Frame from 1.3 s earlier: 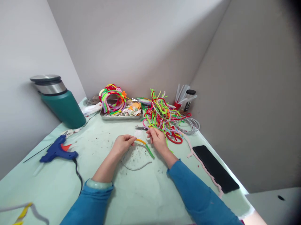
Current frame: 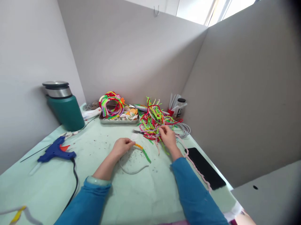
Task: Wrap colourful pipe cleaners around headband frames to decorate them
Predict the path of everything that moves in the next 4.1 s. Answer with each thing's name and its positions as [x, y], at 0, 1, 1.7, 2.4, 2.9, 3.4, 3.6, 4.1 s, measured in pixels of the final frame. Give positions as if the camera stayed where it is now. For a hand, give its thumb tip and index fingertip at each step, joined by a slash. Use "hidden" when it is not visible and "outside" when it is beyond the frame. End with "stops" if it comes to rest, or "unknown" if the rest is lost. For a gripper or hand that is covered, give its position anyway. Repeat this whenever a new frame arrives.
lime green and bright pink pipe cleaner pair: hidden hidden [141, 120] [135, 126] [124, 133] [119, 124] [107, 124] [107, 124]
red pipe cleaner: hidden hidden hidden hidden hidden [148, 108] [146, 108] [156, 92]
left hand: [136, 142]/[134, 147] [135, 143]/[133, 147] [135, 142]/[134, 146] [134, 142]/[134, 145] [123, 130]/[124, 131] [112, 128]/[114, 127] [111, 127]/[110, 128] [116, 129]/[116, 129]
right hand: [161, 129]/[160, 129] [155, 121]/[153, 120] [142, 120]/[142, 122] [139, 128]/[140, 131] [134, 137]/[133, 137] [146, 121]/[145, 122] [144, 113]/[144, 117] [156, 93]/[158, 94]

